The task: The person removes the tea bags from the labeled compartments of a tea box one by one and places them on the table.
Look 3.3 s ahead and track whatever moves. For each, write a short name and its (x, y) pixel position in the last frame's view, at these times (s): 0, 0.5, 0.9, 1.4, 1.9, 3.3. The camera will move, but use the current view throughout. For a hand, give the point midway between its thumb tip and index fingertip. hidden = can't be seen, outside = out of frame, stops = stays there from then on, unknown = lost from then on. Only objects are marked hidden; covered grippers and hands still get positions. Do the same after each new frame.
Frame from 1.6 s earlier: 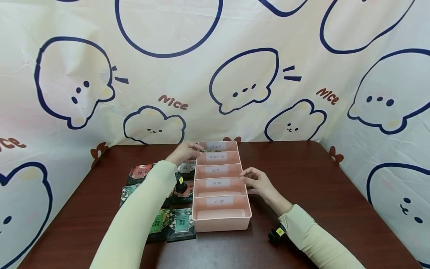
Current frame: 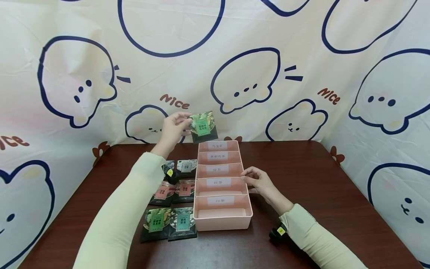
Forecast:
green and black tea bag packet: (204, 127) (186, 133) (166, 155) (140, 197) (125, 221) hidden
left hand: (187, 117) (171, 122) (152, 144) (127, 183) (116, 207) unknown

